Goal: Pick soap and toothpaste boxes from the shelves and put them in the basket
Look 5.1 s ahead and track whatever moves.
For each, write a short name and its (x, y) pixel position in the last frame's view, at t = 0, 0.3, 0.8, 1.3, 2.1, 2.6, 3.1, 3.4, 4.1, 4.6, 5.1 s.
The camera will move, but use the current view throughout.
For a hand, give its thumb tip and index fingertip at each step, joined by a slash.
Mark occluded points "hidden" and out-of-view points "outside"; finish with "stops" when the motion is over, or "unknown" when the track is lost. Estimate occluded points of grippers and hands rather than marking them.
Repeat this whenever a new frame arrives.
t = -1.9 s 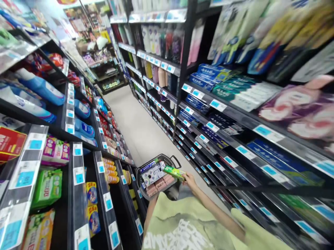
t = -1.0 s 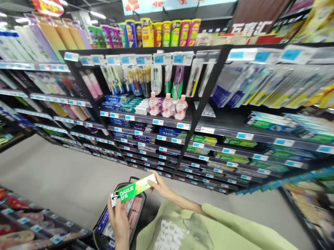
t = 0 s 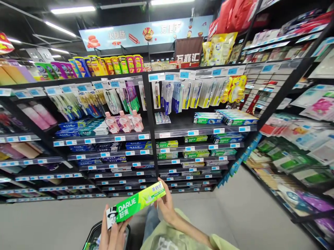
green Darlie toothpaste box: (136, 203) (136, 204) (144, 205) (138, 207) (133, 209) (134, 209) (141, 207) (145, 204) (142, 224) (142, 220) (136, 230)
left hand: (111, 217)/(106, 206) (112, 219)/(106, 208) (117, 221)/(111, 208) (113, 222)/(106, 210) unknown
right hand: (157, 198)/(158, 179) (158, 199)/(158, 181) (163, 202)/(164, 186) (157, 206)/(159, 188) (158, 214)/(157, 187) (156, 211)/(158, 186) (163, 206)/(161, 187) (165, 198)/(162, 188) (158, 217)/(162, 243) (163, 210)/(159, 237) (153, 236)/(148, 237)

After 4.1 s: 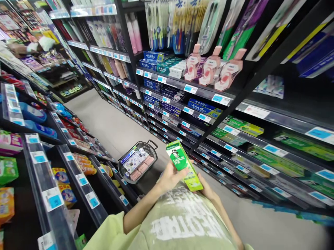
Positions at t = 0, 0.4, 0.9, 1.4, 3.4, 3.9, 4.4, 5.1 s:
green Darlie toothpaste box: (184, 166) (185, 164) (180, 166) (183, 169) (192, 169) (189, 169) (183, 165) (179, 163)
left hand: (189, 169)/(188, 160) (189, 167)/(185, 162) (175, 159)/(183, 157) (179, 159)/(188, 163) (198, 182)/(183, 150) (186, 167)/(176, 157) (169, 157)/(167, 156) (172, 154)/(169, 154)
right hand: (198, 172)/(191, 187) (208, 173)/(192, 183) (194, 181)/(186, 176) (190, 196)/(181, 194) (196, 168)/(190, 181) unknown

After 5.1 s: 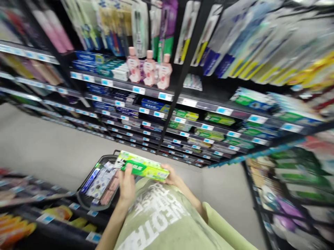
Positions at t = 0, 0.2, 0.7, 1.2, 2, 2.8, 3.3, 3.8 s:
green Darlie toothpaste box: (142, 167) (141, 164) (137, 165) (128, 167) (138, 170) (133, 168) (133, 166) (138, 171)
left hand: (131, 162)/(131, 163) (145, 162)/(138, 157) (137, 161)/(132, 152) (122, 165)/(124, 157) (129, 177)/(125, 159) (132, 172)/(126, 157) (131, 170)/(126, 155) (129, 171)/(126, 159)
right hand: (160, 161)/(149, 168) (156, 166)/(148, 169) (181, 129)/(183, 122) (204, 118)/(218, 106) (199, 125)/(217, 113) (200, 126)/(213, 117) (195, 133)/(203, 124) (188, 133)/(195, 129)

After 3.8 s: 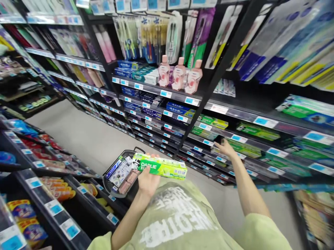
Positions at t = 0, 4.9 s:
left hand: (152, 164)/(150, 153) (162, 170)/(161, 172)

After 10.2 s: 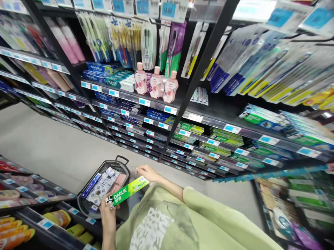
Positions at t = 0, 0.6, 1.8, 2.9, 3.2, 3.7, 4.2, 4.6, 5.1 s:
green Darlie toothpaste box: (127, 192) (141, 187) (137, 183) (140, 184) stops
left hand: (112, 199)/(113, 190) (123, 191)/(123, 186) (111, 196)/(115, 185) (120, 195)/(119, 187) (121, 196)/(122, 189) (122, 195)/(123, 190) (120, 195)/(123, 190) (120, 195)/(120, 187) (119, 195)/(120, 188)
right hand: (138, 169)/(137, 176) (156, 174)/(152, 177) (150, 182)/(151, 170) (157, 173)/(153, 181) (158, 172)/(153, 178) (158, 172)/(156, 181) (158, 172)/(157, 182) (157, 172)/(154, 179) (157, 173)/(154, 180)

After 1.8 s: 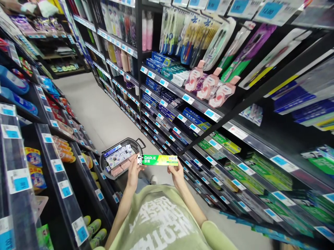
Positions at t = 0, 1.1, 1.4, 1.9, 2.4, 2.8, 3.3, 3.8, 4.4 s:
left hand: (136, 159)/(139, 153) (144, 161)/(142, 157) (144, 162)/(144, 159) (145, 162)/(144, 160) (144, 162)/(144, 160) (143, 161)/(143, 157) stops
right hand: (169, 165)/(171, 157) (178, 161)/(171, 167) (179, 161)/(171, 164) (178, 161)/(173, 168) (179, 161)/(174, 169) (178, 161)/(172, 165) (178, 161)/(172, 166) (178, 162)/(173, 167) (175, 163)/(172, 163)

